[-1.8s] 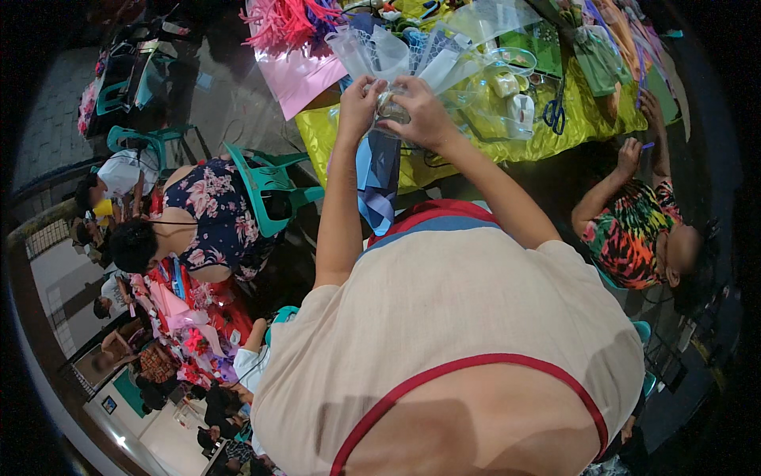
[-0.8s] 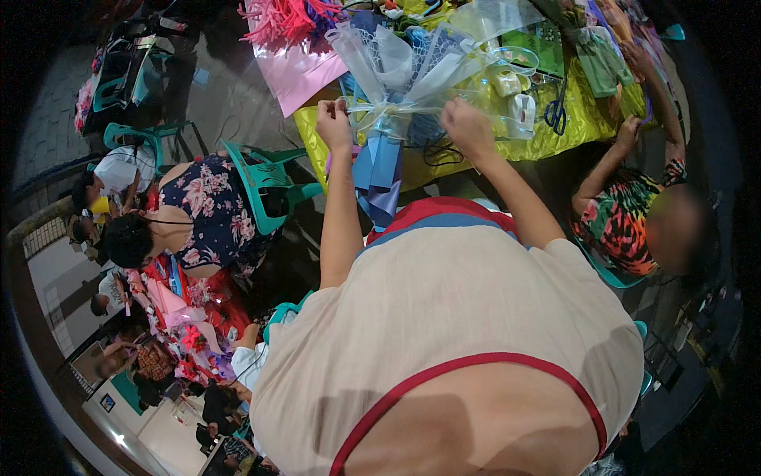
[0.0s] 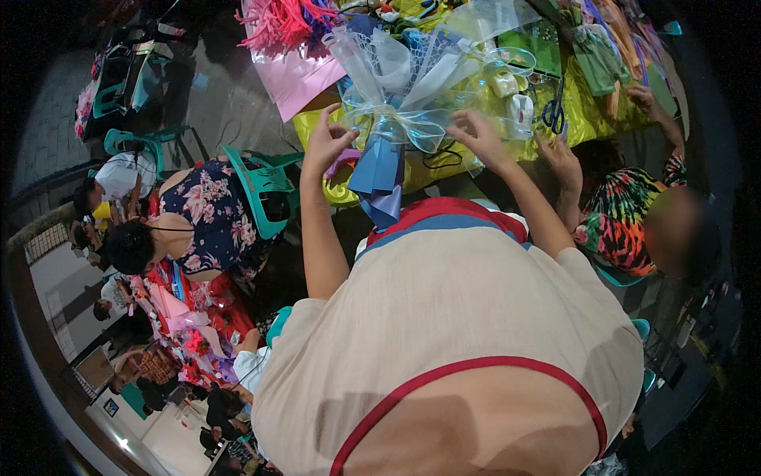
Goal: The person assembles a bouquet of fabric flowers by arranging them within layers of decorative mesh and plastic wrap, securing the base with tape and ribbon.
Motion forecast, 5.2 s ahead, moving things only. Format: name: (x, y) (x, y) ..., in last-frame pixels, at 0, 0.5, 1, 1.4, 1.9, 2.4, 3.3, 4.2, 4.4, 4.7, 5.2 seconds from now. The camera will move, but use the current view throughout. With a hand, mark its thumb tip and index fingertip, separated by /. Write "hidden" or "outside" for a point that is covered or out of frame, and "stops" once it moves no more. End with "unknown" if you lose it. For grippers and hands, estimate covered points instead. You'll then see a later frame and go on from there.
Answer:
blue fabric flower bouquet: (388, 88) (388, 88) (388, 88) (388, 88) (388, 88) (373, 80) (303, 74) (215, 101) (226, 97) (232, 81) (251, 59)
sheer iridescent ribbon: (388, 113) (387, 115) (384, 113) (384, 112) (385, 111) (377, 109) (358, 141) (329, 98) (343, 95) (345, 82) (351, 79)
left hand: (354, 131)/(339, 107) (335, 100)/(323, 70) (338, 114)/(336, 100) (359, 194)/(357, 187) (358, 136)/(354, 136) (388, 150)/(364, 113) unknown
right hand: (447, 132)/(452, 119) (443, 112)/(440, 113) (443, 117)/(438, 104) (399, 192)/(398, 186) (429, 119)/(424, 121) (399, 102)/(393, 95) (383, 118)/(364, 99) (359, 132)/(359, 87) (344, 125)/(351, 72) (345, 119)/(350, 85) (352, 113)/(364, 88)

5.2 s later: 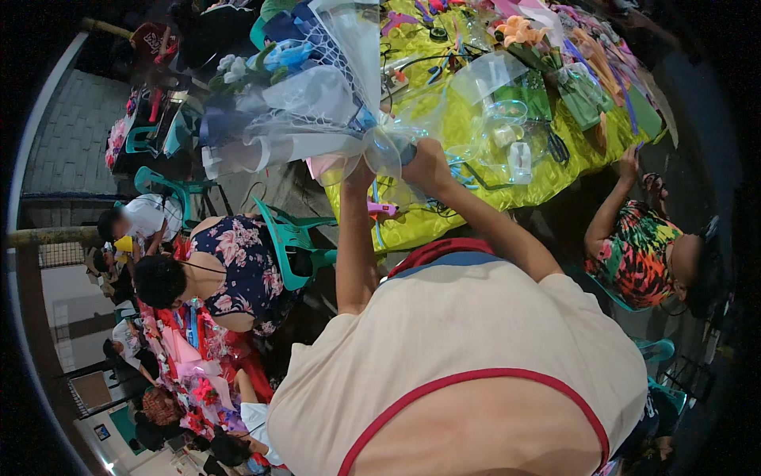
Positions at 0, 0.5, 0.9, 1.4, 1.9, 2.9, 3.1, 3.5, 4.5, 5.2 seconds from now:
blue fabric flower bouquet: (312, 107) (286, 131) (294, 128) (311, 139) (333, 131) (335, 113) (335, 112) (335, 113) (362, 129) (330, 112)
sheer iridescent ribbon: (383, 137) (335, 177) (351, 184) (393, 187) (401, 202) (390, 177) (387, 177) (387, 177) (419, 211) (395, 167)
left hand: (355, 143)/(376, 119) (331, 159)/(361, 135) (337, 149)/(359, 112) (349, 175)/(364, 132) (343, 166)/(360, 135) (373, 158)/(389, 137) (373, 156)/(389, 137) (362, 147)/(378, 128) (348, 163)/(365, 142) (350, 128)/(368, 113)
right hand: (383, 167)/(393, 146) (427, 192)/(420, 175) (394, 150)/(386, 143) (397, 159)/(392, 160) (412, 161)/(406, 148) (391, 161)/(410, 141) (393, 162)/(407, 147) (393, 165)/(398, 143) (456, 81)/(428, 81) (417, 155)/(403, 138)

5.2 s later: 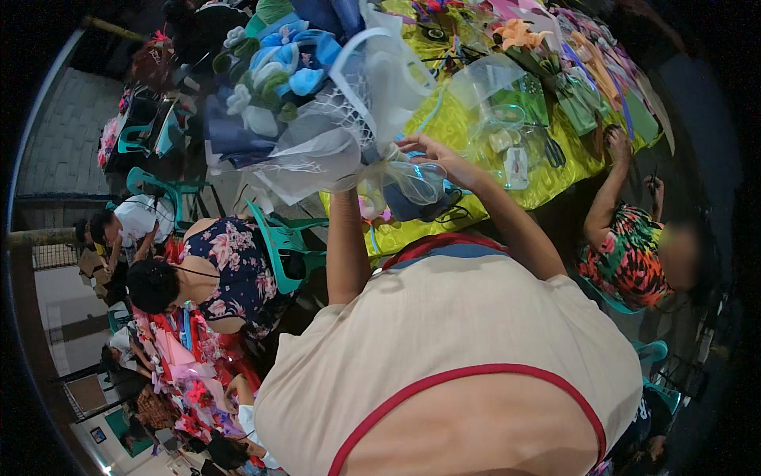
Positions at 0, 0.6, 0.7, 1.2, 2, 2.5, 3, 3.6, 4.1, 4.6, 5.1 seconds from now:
blue fabric flower bouquet: (323, 117) (321, 125) (318, 124) (302, 125) (312, 128) (350, 107) (347, 105) (418, 97) (435, 98) (442, 97) (494, 99)
sheer iridescent ribbon: (390, 173) (387, 181) (385, 181) (370, 169) (383, 177) (388, 182) (380, 177) (412, 153) (428, 147) (438, 138) (473, 146)
left hand: (344, 132)/(363, 117) (362, 159)/(384, 142) (364, 160)/(386, 143) (342, 140)/(363, 131) (346, 142)/(350, 127) (356, 151)/(359, 132) (369, 143)/(368, 123) (383, 171)/(383, 134) (385, 148)/(393, 132) (419, 136)/(406, 114) (409, 172)/(406, 145)
right hand: (413, 161)/(399, 143) (391, 170)/(384, 169) (391, 173)/(383, 170) (405, 156)/(388, 139) (423, 127)/(401, 111) (411, 138)/(399, 144) (409, 158)/(390, 138) (419, 144)/(415, 116) (439, 118)/(426, 109) (445, 133)/(437, 116) (473, 134)/(461, 125)

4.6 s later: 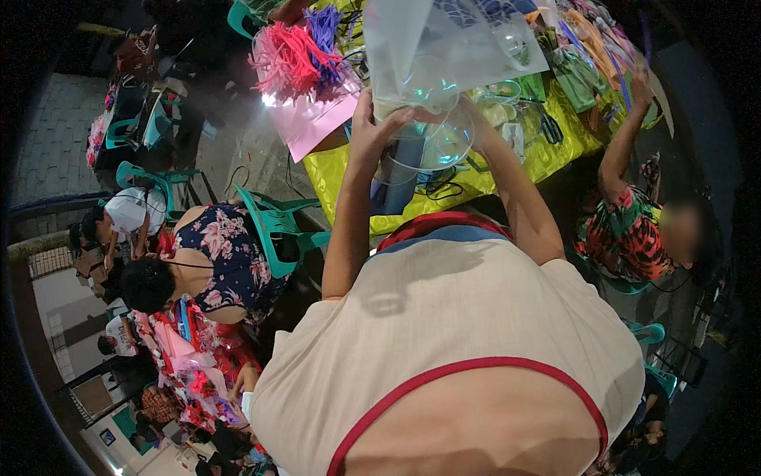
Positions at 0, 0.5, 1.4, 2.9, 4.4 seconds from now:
blue fabric flower bouquet: (434, 71) (489, 73) (505, 79) (366, 73) (315, 90)
sheer iridescent ribbon: (430, 113) (468, 122) (484, 128) (391, 132) (354, 141)
left hand: (411, 112)/(397, 89) (401, 149)/(398, 121) (414, 155)/(422, 160) (350, 123)/(375, 109) (338, 129)/(356, 114)
right hand: (438, 108)/(429, 91) (468, 109)/(455, 100) (485, 123)/(467, 118) (389, 129)/(418, 105) (377, 126)/(369, 110)

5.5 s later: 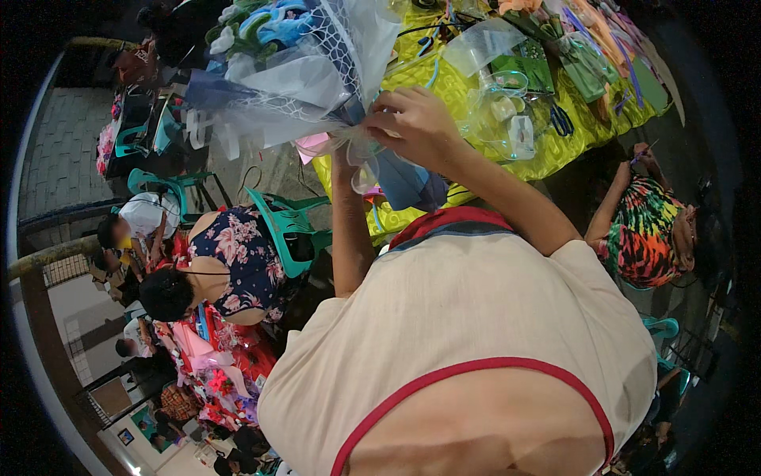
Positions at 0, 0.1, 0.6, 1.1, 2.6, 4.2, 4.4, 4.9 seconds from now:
blue fabric flower bouquet: (321, 93) (323, 90) (320, 81) (321, 85) (371, 62) (317, 122) (308, 125) (314, 115)
sheer iridescent ribbon: (360, 137) (361, 136) (367, 150) (378, 149) hidden (424, 160) (413, 166) (392, 178)
left hand: (347, 126)/(354, 113) (354, 128)/(361, 115) (322, 109)/(334, 96) (325, 113)/(336, 96) (290, 155)/(297, 159) (344, 166)/(356, 152) (326, 170)/(334, 155) (322, 180)/(332, 166)
right hand: (374, 132)/(368, 122) (377, 130)/(372, 123) (405, 125)/(401, 93) (370, 147)/(379, 96) (430, 91)/(440, 68) (377, 196)/(371, 149) (376, 195)/(363, 148) (399, 156)/(399, 140)

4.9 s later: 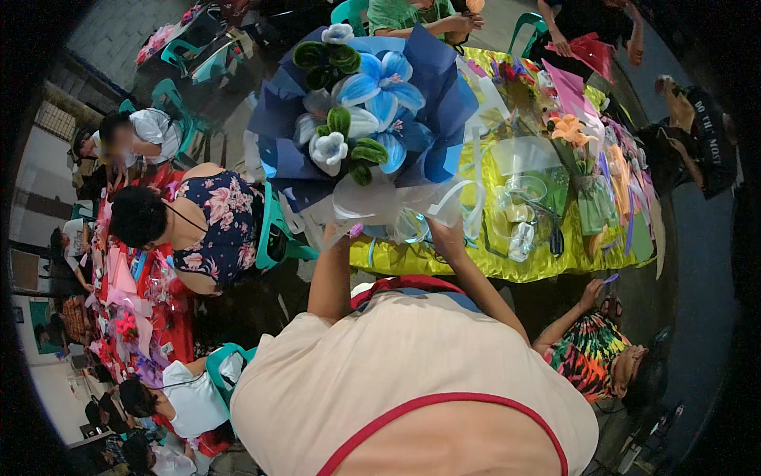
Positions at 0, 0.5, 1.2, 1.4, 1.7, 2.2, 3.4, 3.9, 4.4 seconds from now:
blue fabric flower bouquet: (369, 137) (388, 141) (425, 167) (419, 171) (416, 172) (327, 128) (263, 171) (355, 167) (413, 140)
sheer iridescent ribbon: (402, 226) hidden hidden hidden hidden hidden (296, 205) (396, 236) (437, 212)
left hand: (337, 196)/(351, 188) (341, 190)/(355, 182) (369, 184)/(382, 179) (367, 188)/(379, 183) (356, 177)/(369, 172) (321, 159)/(337, 153) (287, 154)/(298, 147) (343, 186)/(366, 177) (411, 143)/(429, 137)
right hand: (424, 212)/(430, 198) (458, 208)/(461, 199) (495, 89)/(483, 68) (493, 98)/(481, 79) (485, 92)/(485, 82) (612, 154)/(610, 146) (454, 269)/(453, 261) (497, 273)/(496, 264) (500, 274)/(496, 261)

